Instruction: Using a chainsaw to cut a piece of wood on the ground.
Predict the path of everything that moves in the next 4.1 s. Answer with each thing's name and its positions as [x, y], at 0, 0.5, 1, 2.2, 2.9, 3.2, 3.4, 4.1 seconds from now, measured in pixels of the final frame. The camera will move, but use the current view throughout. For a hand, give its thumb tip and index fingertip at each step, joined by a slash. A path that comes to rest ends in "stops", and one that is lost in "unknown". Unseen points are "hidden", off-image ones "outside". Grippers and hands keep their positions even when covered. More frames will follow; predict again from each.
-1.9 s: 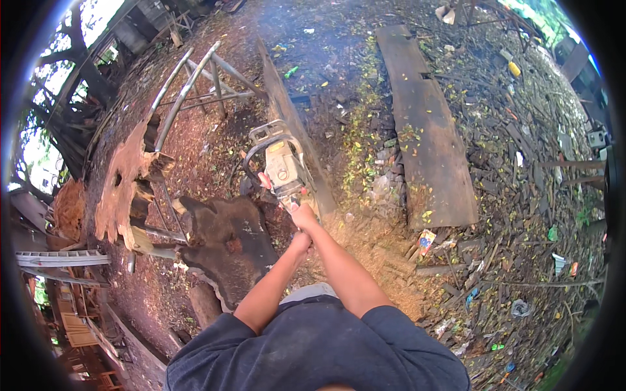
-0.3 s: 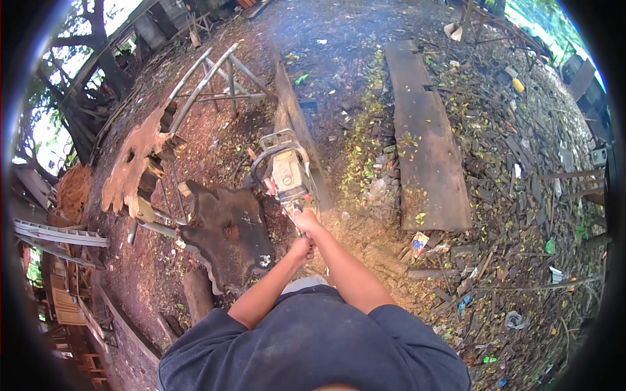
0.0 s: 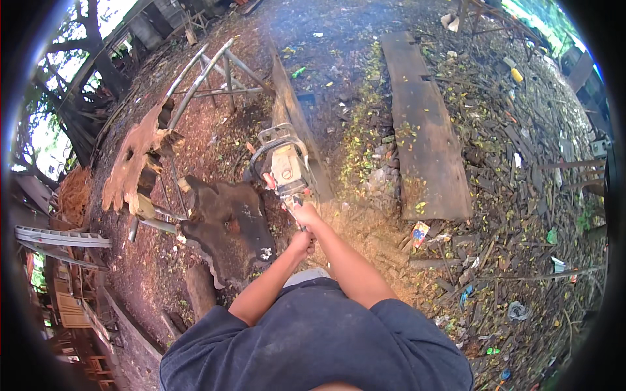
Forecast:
beige chainsaw: [286, 165] [288, 170] [291, 173] [298, 203] [304, 217] [309, 223] [310, 227] [312, 238]
left hand: [315, 229]/[311, 231] [316, 234]/[313, 236] [318, 240]/[315, 240] [331, 274]/[325, 273] [331, 283]/[329, 282] [337, 286]/[338, 284] [339, 288]/[341, 286] [344, 301]/[340, 294]
right hand: [294, 200]/[295, 212] [296, 206]/[296, 218] [298, 212]/[299, 224] [308, 232]/[303, 245] [311, 245]/[311, 263] [316, 250]/[317, 268] [318, 253]/[320, 272] [321, 266]/[321, 284]

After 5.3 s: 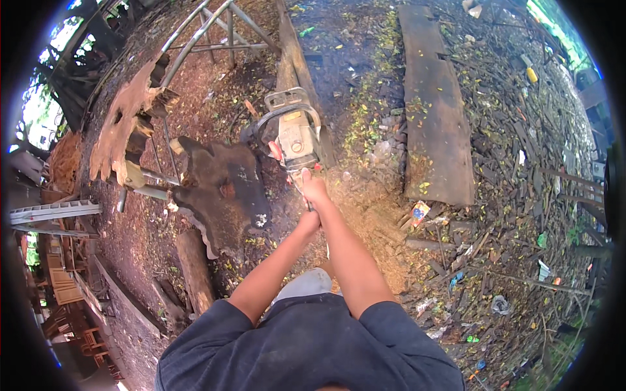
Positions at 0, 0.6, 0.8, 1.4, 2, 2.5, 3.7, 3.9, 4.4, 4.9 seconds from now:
beige chainsaw: [295, 136] [297, 150] [305, 160] [310, 184] [317, 199] [312, 211] [319, 219] [318, 221] [319, 225] [320, 229]
left hand: [324, 205]/[327, 209] [326, 221]/[328, 225] [333, 230]/[334, 235] [337, 255]/[340, 259] [341, 266]/[344, 270] [342, 274]/[345, 277] [344, 283]/[347, 284] [343, 283]/[345, 282] [347, 288]/[346, 283] [348, 290]/[347, 287]
right hand: [305, 166]/[304, 188] [307, 182]/[306, 205] [312, 191]/[311, 213] [316, 216]/[321, 230] [323, 229]/[324, 243] [322, 242]/[328, 250] [326, 251]/[334, 257] [327, 252]/[334, 259] [330, 256]/[333, 263] [331, 259]/[334, 265]

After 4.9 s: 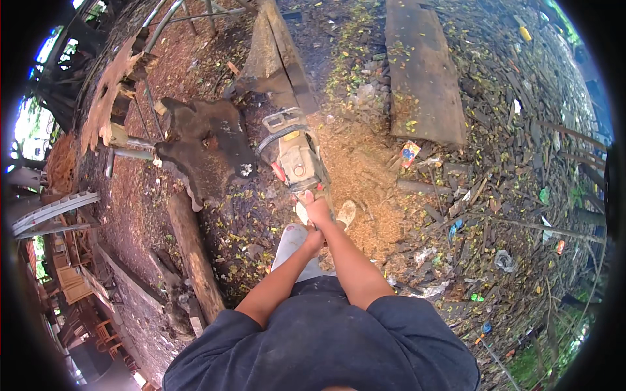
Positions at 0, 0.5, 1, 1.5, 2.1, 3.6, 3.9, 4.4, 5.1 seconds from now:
beige chainsaw: [296, 157] [299, 156] [297, 157] [302, 162] [305, 176] [304, 182] [303, 183] [307, 189] [309, 190]
left hand: [331, 223]/[330, 221] [331, 223]/[335, 226] [330, 228]/[332, 231] [333, 234]/[334, 237] [339, 245]/[338, 247] [339, 250]/[340, 253] [338, 251]/[339, 252] [341, 256]/[342, 258] [295, 192]/[293, 185]
right hand: [309, 188]/[315, 197] [310, 188]/[316, 196] [309, 191]/[316, 198] [312, 197]/[319, 206] [317, 210]/[325, 217] [318, 216]/[327, 223] [317, 218]/[327, 224] [319, 222]/[328, 228] [319, 225]/[325, 229]

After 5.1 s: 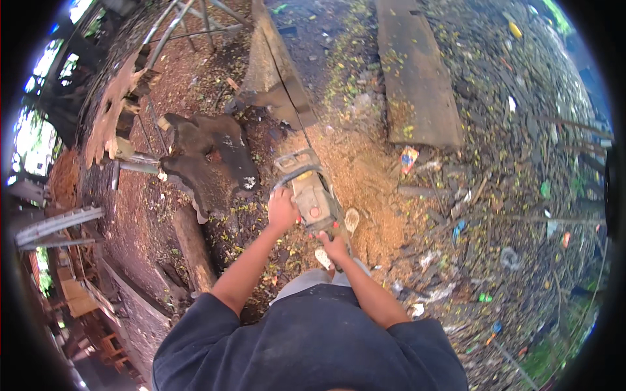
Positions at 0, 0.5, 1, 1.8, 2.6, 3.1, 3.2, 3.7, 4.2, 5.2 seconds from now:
left hand: [296, 199]/[294, 193] [324, 157]/[309, 172] [320, 164]/[304, 175] [314, 152]/[303, 151] [317, 156]/[306, 160] [319, 162]/[307, 166] [319, 163]/[307, 166] [321, 166]/[309, 169] [323, 167]/[309, 168] [317, 161]/[305, 163]
right hand: [321, 230]/[327, 235] [319, 239]/[325, 236] [315, 248]/[327, 248] [317, 235]/[324, 233] [322, 240]/[327, 239] [324, 244]/[330, 242] [325, 245]/[331, 242] [326, 247]/[331, 245] [326, 249]/[331, 247] [321, 243]/[326, 241]

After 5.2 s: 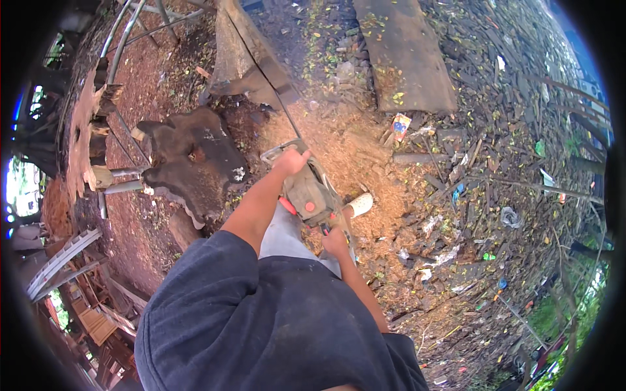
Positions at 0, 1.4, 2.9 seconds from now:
beige chainsaw: [303, 187] [286, 166] [302, 180]
left hand: [309, 150]/[295, 152] [285, 131]/[271, 128] [298, 148]/[284, 141]
right hand: [326, 235]/[331, 231] [308, 210]/[315, 210] [323, 224]/[329, 219]

